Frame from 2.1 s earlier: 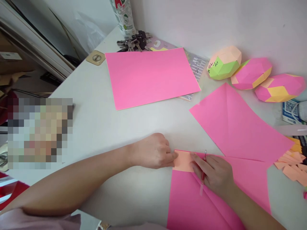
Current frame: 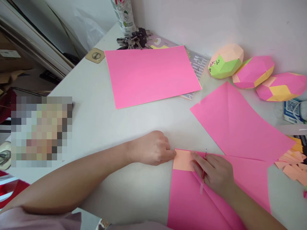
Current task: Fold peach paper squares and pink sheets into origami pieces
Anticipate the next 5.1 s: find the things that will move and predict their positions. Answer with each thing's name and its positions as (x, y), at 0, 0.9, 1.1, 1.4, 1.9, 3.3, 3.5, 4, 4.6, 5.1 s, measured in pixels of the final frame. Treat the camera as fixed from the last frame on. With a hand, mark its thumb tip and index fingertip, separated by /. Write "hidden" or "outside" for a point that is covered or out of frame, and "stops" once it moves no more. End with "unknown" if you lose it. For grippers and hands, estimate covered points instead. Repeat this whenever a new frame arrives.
small peach paper rectangle: (184, 160) (184, 160) (183, 160) (184, 160) (185, 160) (190, 161) (190, 161) (190, 161) (191, 161) (197, 174)
thin red pen refill: (204, 172) (204, 172) (204, 172) (204, 172) (204, 172) (219, 168) (218, 168) (218, 168) (222, 167) (221, 163)
left hand: (173, 153)/(163, 156) (176, 155)/(161, 158) (177, 155)/(161, 158) (173, 162)/(166, 169) (179, 175)/(181, 168) (182, 174)/(190, 166) (182, 174)/(190, 166) (183, 174)/(189, 167) (183, 175)/(192, 165) (185, 214)/(204, 184)
right hand: (195, 159)/(193, 154) (196, 158)/(193, 154) (196, 158)/(193, 154) (196, 158)/(193, 154) (198, 159)/(193, 155) (205, 157)/(207, 164) (204, 157)/(207, 164) (205, 158)/(207, 164) (207, 156)/(210, 163) (210, 154)/(212, 159)

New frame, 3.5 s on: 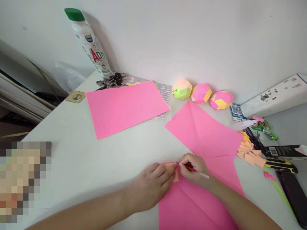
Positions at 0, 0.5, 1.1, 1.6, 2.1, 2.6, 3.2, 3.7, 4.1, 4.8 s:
small peach paper rectangle: (172, 171) (172, 171) (172, 171) (178, 181) (175, 185) (163, 190) (149, 196) (154, 195) (151, 192) (165, 188)
thin red pen refill: (193, 170) (193, 170) (195, 168) (194, 165) (190, 149) (190, 154) (198, 170) (200, 155) (187, 209) (186, 202)
creased pink sheet: (200, 196) (200, 196) (200, 196) (200, 196) (200, 196) (186, 198) (188, 207) (191, 206) (185, 199) (185, 192)
creased pink sheet with notched corner: (201, 132) (201, 132) (201, 132) (201, 132) (201, 132) (201, 132) (207, 141) (194, 128) (196, 132) (196, 132)
left hand: (167, 186)/(172, 177) (167, 186)/(172, 177) (167, 186)/(174, 175) (174, 226)/(185, 188) (171, 221)/(179, 183) (165, 224)/(177, 188) outside/(176, 207) outside/(182, 211) outside/(178, 207) (159, 208)/(167, 195)
right hand: (182, 164)/(184, 169) (182, 164)/(185, 169) (183, 162)/(186, 167) (185, 159)/(187, 163) (183, 145)/(186, 149) (182, 147)/(184, 151) (195, 161)/(192, 152) (194, 150)/(190, 141) (179, 205)/(173, 185) (179, 202)/(174, 184)

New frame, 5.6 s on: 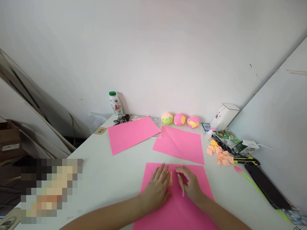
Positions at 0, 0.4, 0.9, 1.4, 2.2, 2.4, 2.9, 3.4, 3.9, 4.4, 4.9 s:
small peach paper rectangle: (169, 179) (164, 177) (164, 172) (165, 169) (166, 167) stops
thin red pen refill: (183, 181) (176, 185) (175, 174) (175, 172) (176, 174) (176, 174) (176, 175) (176, 173) stops
left hand: (169, 188)/(171, 172) (162, 184)/(163, 165) (159, 179)/(164, 167) (160, 175)/(164, 177) (169, 193)/(171, 172) (170, 195)/(170, 172) (170, 194)/(169, 171) (169, 193)/(170, 171) (168, 190)/(170, 171) (168, 190)/(170, 171) (168, 192)/(171, 171)
right hand: (180, 174)/(175, 173) (173, 182)/(166, 179) (171, 174)/(166, 172) (173, 172)/(167, 171) (172, 173)/(167, 172) (173, 174)/(168, 174) (172, 174)/(168, 173) (172, 169)/(167, 169) stops

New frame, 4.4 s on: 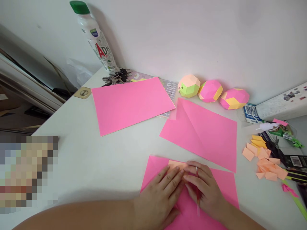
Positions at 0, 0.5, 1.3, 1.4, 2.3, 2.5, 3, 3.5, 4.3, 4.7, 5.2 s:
thin red pen refill: (198, 192) (198, 191) (199, 192) (199, 192) (200, 186) (200, 186) (199, 187) (199, 186) (199, 186) (199, 186) (223, 182)
left hand: (179, 209)/(186, 181) (178, 212)/(187, 181) (180, 213)/(187, 182) (180, 213)/(187, 182) (179, 213)/(187, 183) (179, 213)/(187, 182) (179, 213)/(187, 183) (180, 214)/(187, 184) (179, 213)/(188, 183) (178, 217)/(187, 183) (179, 218)/(186, 184)
right hand: (189, 180)/(184, 178) (190, 180)/(184, 178) (193, 177)/(187, 180) (194, 177)/(188, 182) (194, 174)/(188, 175) (193, 174)/(188, 174) (194, 174)/(188, 176) (193, 174)/(187, 175) (193, 174)/(187, 176) (193, 174)/(187, 175) (213, 167)/(200, 168)

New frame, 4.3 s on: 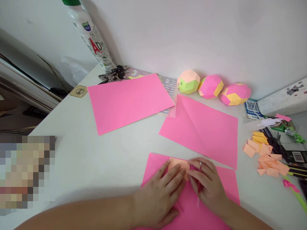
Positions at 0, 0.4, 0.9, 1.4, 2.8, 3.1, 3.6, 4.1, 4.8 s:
thin red pen refill: (200, 184) (199, 184) (224, 180) (211, 174) stops
right hand: (194, 172)/(188, 174) (193, 172)/(188, 173) (214, 164)/(200, 166) (195, 163)/(196, 169) (195, 164)/(198, 171) (195, 164)/(199, 172) (195, 164)/(199, 172) (195, 164)/(199, 172) (196, 164)/(201, 170)

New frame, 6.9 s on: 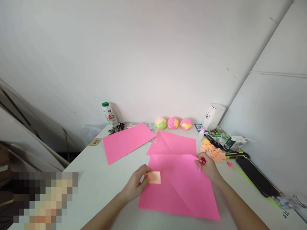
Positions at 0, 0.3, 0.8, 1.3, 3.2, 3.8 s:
small peach paper rectangle: (153, 178) (159, 188) (161, 191) (160, 186) (158, 193) (156, 191)
thin red pen refill: (201, 164) (198, 159) (197, 162) (197, 162) (171, 193) (169, 192)
creased pink sheet: (177, 183) (176, 166) (183, 182) (181, 179) (177, 172) (177, 172)
left hand: (146, 178)/(151, 178) (152, 188)/(158, 186) (152, 191)/(160, 187) (152, 186)/(159, 184) unknown
right hand: (196, 161)/(199, 163) (196, 157)/(197, 159) (198, 160)/(196, 161) (198, 159)/(195, 159) (166, 188)/(164, 192) (166, 188)/(161, 192)

